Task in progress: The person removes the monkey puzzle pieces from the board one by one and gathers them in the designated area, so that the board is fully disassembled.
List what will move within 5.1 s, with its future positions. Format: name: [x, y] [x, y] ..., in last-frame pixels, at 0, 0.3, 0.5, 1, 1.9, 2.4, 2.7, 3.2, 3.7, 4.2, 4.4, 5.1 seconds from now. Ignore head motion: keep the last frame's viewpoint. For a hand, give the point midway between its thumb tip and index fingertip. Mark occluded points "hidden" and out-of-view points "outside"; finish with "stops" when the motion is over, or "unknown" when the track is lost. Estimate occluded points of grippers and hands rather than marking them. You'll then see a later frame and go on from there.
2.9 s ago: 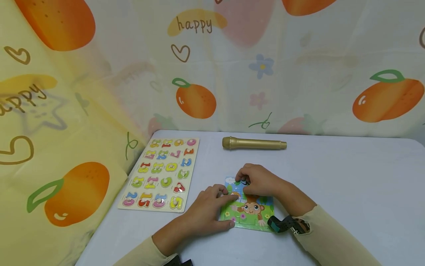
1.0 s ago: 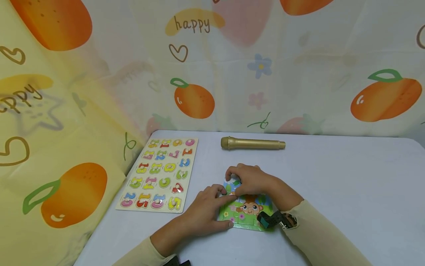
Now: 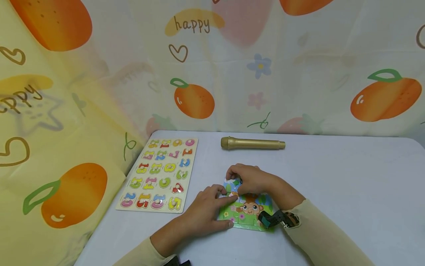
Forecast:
puzzle piece with cloud and treetop: [232, 185] [232, 184] [232, 184] [238, 184] [270, 184] [281, 187] stops
left hand: [233, 209] [232, 208] [232, 209] [232, 209] [235, 209] [243, 207] stops
right hand: [230, 185] [229, 184] [228, 183] [232, 179] [263, 178] [273, 180] [273, 180] [272, 181] [271, 177] [254, 173] [249, 175] [237, 182]

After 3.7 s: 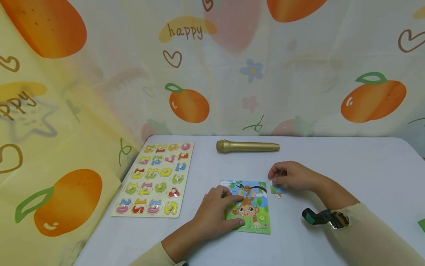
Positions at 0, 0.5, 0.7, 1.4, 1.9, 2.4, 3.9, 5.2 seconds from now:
puzzle piece with monkey tail and branch: [244, 189] [244, 189] [244, 189] [244, 189] [244, 189] [244, 189] [239, 186] [286, 187]
right hand: [266, 179] [250, 175] [244, 177] [232, 184] [236, 189] [238, 189] [234, 185] [280, 183]

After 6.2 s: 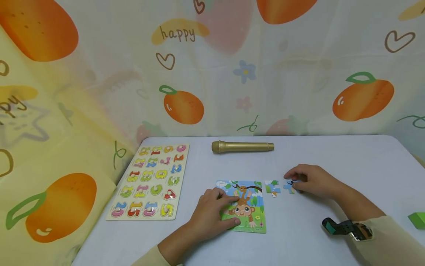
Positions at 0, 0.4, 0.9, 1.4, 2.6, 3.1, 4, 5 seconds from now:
puzzle piece with branch and leaves: [254, 191] [254, 191] [254, 191] [254, 191] [254, 191] [254, 191] [253, 188] [264, 187]
right hand: [284, 181] [285, 180] [275, 176] [259, 174] [242, 193] [244, 195] [243, 190] [254, 182]

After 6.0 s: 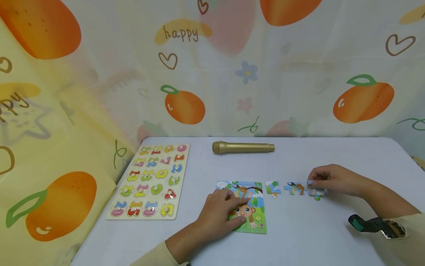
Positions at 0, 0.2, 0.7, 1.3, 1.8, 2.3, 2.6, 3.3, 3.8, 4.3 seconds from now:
left hand: [243, 209] [243, 209] [243, 208] [232, 209] [215, 206] stops
right hand: [304, 184] [308, 184] [307, 183] [293, 182] [264, 186] [238, 191] [225, 194] [225, 199] [226, 198] [223, 198]

